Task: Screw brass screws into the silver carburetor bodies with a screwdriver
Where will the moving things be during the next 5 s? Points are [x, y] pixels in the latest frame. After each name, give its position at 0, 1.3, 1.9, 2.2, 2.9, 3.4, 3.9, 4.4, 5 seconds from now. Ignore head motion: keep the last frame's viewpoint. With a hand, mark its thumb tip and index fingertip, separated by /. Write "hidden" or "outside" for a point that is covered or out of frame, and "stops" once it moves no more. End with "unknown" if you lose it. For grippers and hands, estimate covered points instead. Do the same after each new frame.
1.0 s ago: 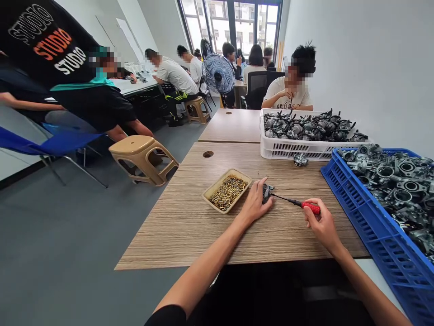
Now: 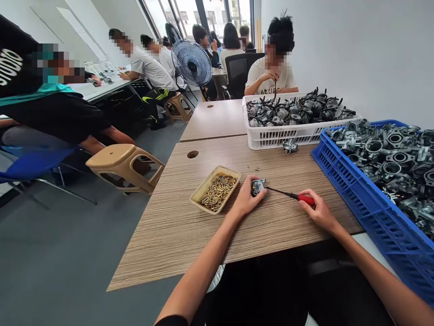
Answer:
silver carburetor body: [258, 187] [258, 193] [260, 196] [259, 194] stops
left hand: [264, 190]/[259, 181] [264, 196]/[263, 185] [267, 200]/[266, 189] [266, 198]/[264, 188] stops
right hand: [299, 201]/[300, 199] [301, 198]/[304, 207] [297, 205]/[297, 203] [307, 197]/[302, 198] [308, 198]/[301, 198] [309, 197]/[302, 198] [307, 196]/[303, 200] [303, 202]/[303, 201] [298, 205]/[302, 202]

